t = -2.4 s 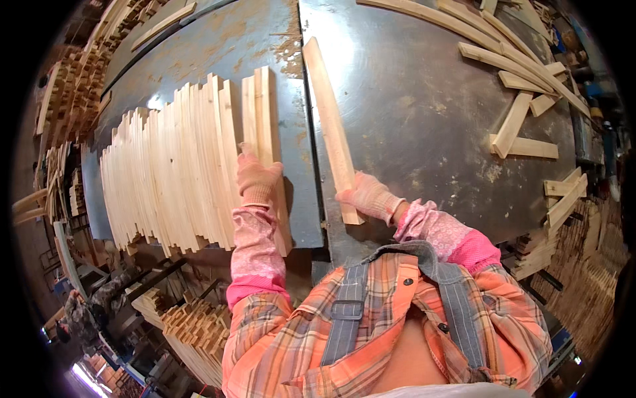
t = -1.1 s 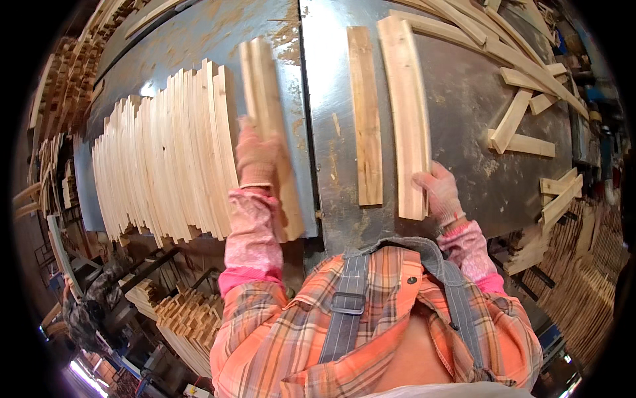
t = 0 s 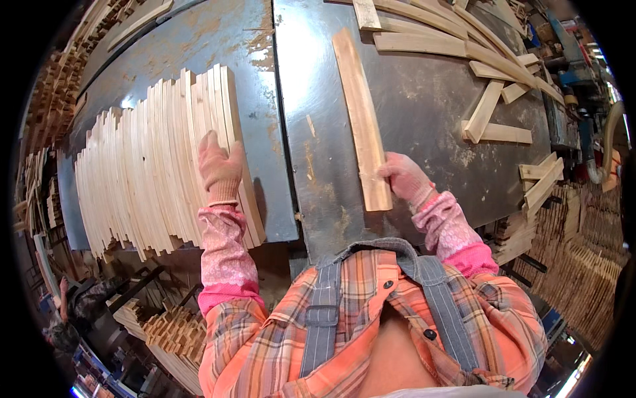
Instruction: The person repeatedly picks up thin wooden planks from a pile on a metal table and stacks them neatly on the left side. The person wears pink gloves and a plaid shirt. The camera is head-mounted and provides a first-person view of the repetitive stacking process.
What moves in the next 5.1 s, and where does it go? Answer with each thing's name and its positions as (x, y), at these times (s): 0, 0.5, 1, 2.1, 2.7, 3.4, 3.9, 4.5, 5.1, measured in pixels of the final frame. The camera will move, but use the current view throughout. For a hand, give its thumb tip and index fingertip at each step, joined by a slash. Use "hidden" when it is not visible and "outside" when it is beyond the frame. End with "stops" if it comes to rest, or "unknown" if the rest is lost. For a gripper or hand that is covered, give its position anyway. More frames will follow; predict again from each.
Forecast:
thin wooden plank: (362, 119) (398, 117) outside hidden hidden hidden hidden hidden hidden
pair of wooden planks: (422, 44) (422, 44) (422, 44) (478, 112) (469, 126) hidden hidden hidden hidden
thin wooden plank: (366, 12) (366, 12) outside (400, 123) (383, 138) (268, 128) (247, 155) (237, 164) (237, 164)
thin wooden plank: hidden hidden (397, 103) (397, 103) (397, 103) (426, 103) (407, 106) (309, 149) (304, 175)
long curved wooden plank: hidden hidden hidden hidden hidden (483, 54) (483, 54) (372, 56) (314, 65)
left hand: (239, 143)/(216, 130) (314, 88)/(299, 84) (364, 7)/outside (401, 151)/(385, 132) (370, 139)/(392, 145) (276, 166)/(258, 157) (256, 166)/(234, 152) (304, 201)/(307, 186) (292, 243)/(276, 215)
right hand: (376, 172)/(370, 161) (425, 178)/(417, 168) (487, 9)/(492, 6) (464, 129)/(484, 122) (453, 132)/(462, 121) (402, 174)/(429, 154) (382, 177)/(416, 148) (367, 85)/(360, 72) (330, 50)/(315, 40)

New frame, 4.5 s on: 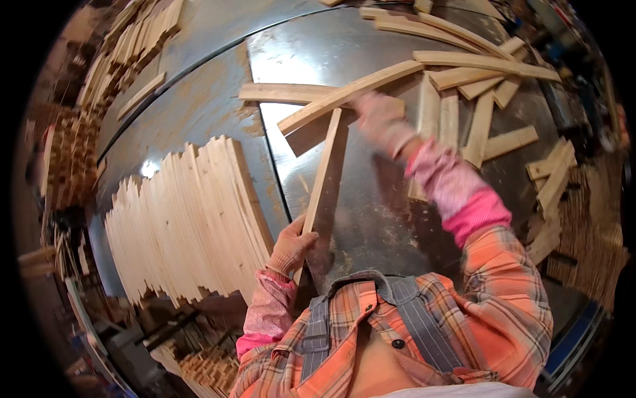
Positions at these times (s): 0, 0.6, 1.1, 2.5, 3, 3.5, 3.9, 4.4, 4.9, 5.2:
thin wooden plank: (320, 184) (316, 210) (255, 190) (268, 177) hidden hidden hidden hidden hidden hidden
long curved wooden plank: (348, 95) (306, 106) (270, 97) hidden hidden hidden hidden hidden hidden hidden
thin wooden plank: (308, 96) (308, 96) (271, 104) hidden hidden hidden hidden hidden hidden hidden
thin wooden plank: hidden hidden hidden (393, 85) (363, 113) (364, 172) (291, 202) (283, 196) stops
pair of wooden planks: hidden hidden hidden (429, 126) (412, 169) (394, 180) (320, 191) (293, 187) stops
pair of curved wooden planks: hidden hidden hidden hidden (407, 156) (407, 156) (407, 156) (407, 156) (385, 147) (364, 162)
left hand: (315, 236)/(318, 221) (306, 276)/(291, 249) (276, 240)/(261, 230) (378, 136)/(358, 122) (386, 147)/(378, 139) (369, 219)/(374, 201) (326, 244)/(317, 234) (319, 238)/(292, 216) stops
right hand: (364, 116)/(356, 103) (327, 83)/(312, 76) (321, 126)/(320, 91) (429, 188)/(445, 167) (375, 228)/(405, 207) (390, 222)/(382, 207) (332, 228)/(324, 212) (338, 204)/(342, 183) (412, 166)/(420, 152) (385, 196)/(395, 157)

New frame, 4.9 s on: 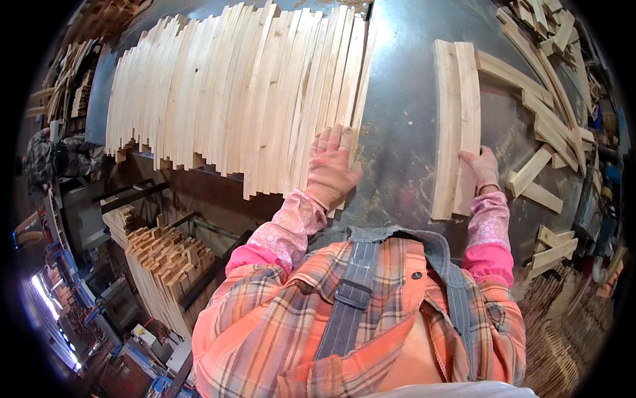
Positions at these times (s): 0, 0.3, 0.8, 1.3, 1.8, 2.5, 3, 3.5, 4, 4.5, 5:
pair of wooden planks: (360, 99) (360, 105) (357, 113) (373, 115) (375, 114) hidden hidden hidden hidden hidden hidden
pair of curved wooden planks: (457, 124) (441, 123) (390, 130) (430, 137) (415, 133) (370, 125) (363, 123) (361, 131) (361, 131) (361, 131) (364, 111)
thin wooden plank: hidden hidden hidden (348, 111) (339, 118) (245, 167) (205, 191) (215, 135) stops
thin wooden plank: hidden hidden hidden hidden hidden hidden hidden hidden (307, 108) (293, 95) (277, 100)
left hand: (358, 165)/(347, 129) (359, 161)/(345, 128) (343, 153)/(342, 131) (359, 160)/(360, 135) (337, 151)/(329, 122) (244, 213)/(228, 186) (202, 234)/(193, 210) (262, 205)/(261, 191) (291, 206)/(290, 201) (283, 177)/(269, 160) (269, 136)/(269, 113)
right hand: (465, 155)/(476, 149) (432, 164)/(459, 138) (382, 163)/(377, 142) (427, 164)/(416, 144) (404, 159)/(403, 137) (360, 142)/(356, 140) (369, 113)/(395, 101) (331, 23)/(340, 12) (316, 12)/(327, 10) (282, 8)/(279, 11) (364, 123)/(375, 119)

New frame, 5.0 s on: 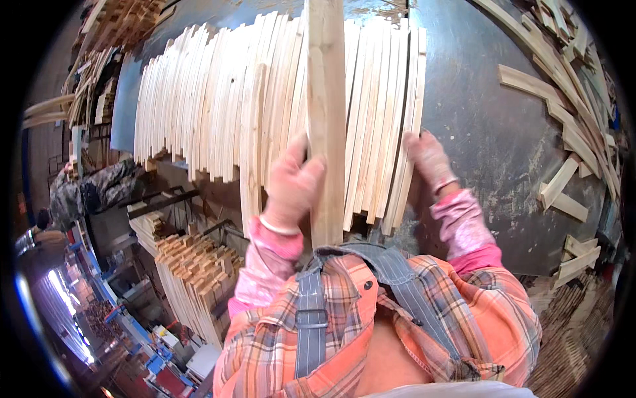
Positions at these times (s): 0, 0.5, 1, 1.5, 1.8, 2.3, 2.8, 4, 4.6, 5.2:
row of aligned wooden planks: (278, 109) (278, 109) (278, 109) (278, 109) (278, 109) (278, 109) (278, 109) (272, 121) (199, 126) (176, 115)
pair of curved wooden planks: (409, 129) (398, 134) (396, 141) hidden hidden hidden hidden hidden hidden hidden
thin wooden plank: (253, 149) (255, 149) (256, 149) (223, 160) (145, 240) (149, 270) hidden hidden hidden hidden
thin wooden plank: (326, 119) (254, 151) (261, 142) (223, 160) (145, 245) (153, 272) hidden hidden hidden hidden
left hand: (319, 157)/(317, 132) (253, 163)/(254, 149) (274, 181)/(255, 178) (260, 187)/(256, 177) (143, 247)/(138, 237) (154, 284)/(149, 278) (179, 303)/(178, 296) (275, 174)/(239, 178) (187, 177)/(180, 184) (266, 39)/(253, 27)
right hand: (406, 139)/(416, 135) (394, 128)/(403, 127) (387, 127)/(407, 106) (274, 230)/(271, 207) (224, 253)/(219, 232) (238, 226)/(240, 209) (235, 249)/(239, 235) (378, 138)/(388, 136) (260, 135)/(270, 131) (451, 49)/(464, 40)

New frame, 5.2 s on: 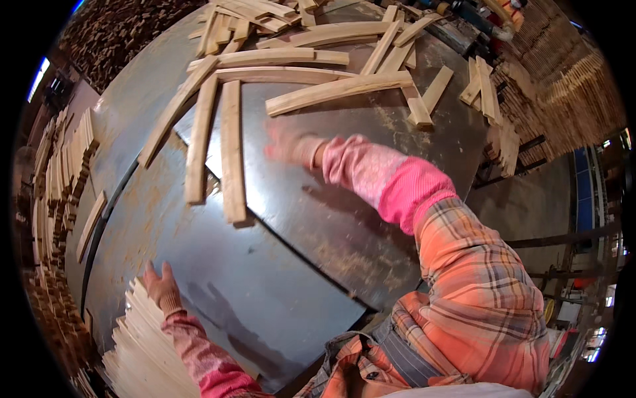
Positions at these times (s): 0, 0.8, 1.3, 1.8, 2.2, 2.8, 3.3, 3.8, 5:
thin wooden plank: (201, 137) (204, 108) (252, 127) (302, 156) (306, 186) (303, 241) (317, 239) (206, 331) (208, 334)
thin wooden plank: (233, 151) (233, 151) (233, 151) (233, 151) (233, 151) (233, 151) (331, 185) (320, 186) (337, 150)
curved wooden plank: (338, 90) (338, 90) (338, 90) (338, 90) (338, 90) (338, 90) (348, 171) (346, 170) hidden
curved wooden plank: (268, 57) (266, 50) (298, 91) (343, 93) (343, 93) hidden hidden hidden hidden
curved wooden plank: (288, 75) (288, 75) (288, 75) (350, 129) (369, 152) (372, 175) hidden hidden hidden
left hand: (167, 263)/(150, 260) (208, 141)/(182, 143) (276, 170)/(245, 164) (318, 188)/(317, 188) (304, 201)/(305, 202) (307, 252)/(305, 251) (331, 244)/(317, 248) (231, 342)/(210, 346) (223, 232)/(206, 239)
right hand: (273, 146)/(273, 126) (304, 53)/(309, 46) (340, 129)/(349, 122) (391, 170)/(392, 145) (395, 175)/(391, 159) (410, 196)/(402, 187) (365, 253)/(365, 222) (373, 234)/(366, 212) (400, 164)/(382, 163)

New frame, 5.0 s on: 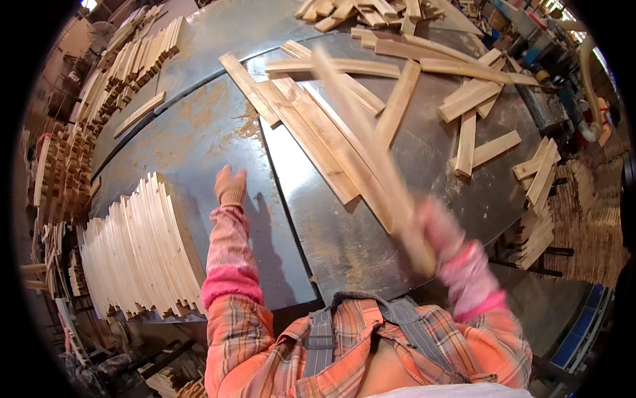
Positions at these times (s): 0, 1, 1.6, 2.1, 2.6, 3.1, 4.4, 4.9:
thin wooden plank: (308, 139) (305, 130) (316, 173) (328, 196) (297, 212) (247, 223) (190, 225) (182, 208)
pair of curved wooden planks: hidden (351, 177) (360, 207) (377, 197) (313, 206) (270, 224) (208, 222) (196, 207)
curved wooden plank: hidden (391, 158) (391, 158) (391, 158) (391, 158) (391, 158) (391, 158) (328, 161)
curved wooden plank: hidden hidden (333, 112) (333, 112) (333, 112) (333, 112) (268, 133) (253, 128)
thin wooden plank: hidden hidden hidden (319, 134) (319, 134) (319, 134) (278, 218) (246, 213)
left hand: (244, 170)/(229, 167) (307, 154)/(294, 145) (322, 200)/(316, 193) (331, 215)/(332, 208) (313, 226)/(310, 220) (283, 238)/(242, 236) (218, 250)/(196, 237) (220, 174)/(206, 154)
right hand: (411, 203)/(398, 192) (318, 109)/(328, 96) (394, 262)/(400, 238) (397, 255)/(392, 247) (359, 268)/(359, 246) (309, 251)/(321, 233) (247, 136)/(263, 118) (298, 161)/(305, 141)

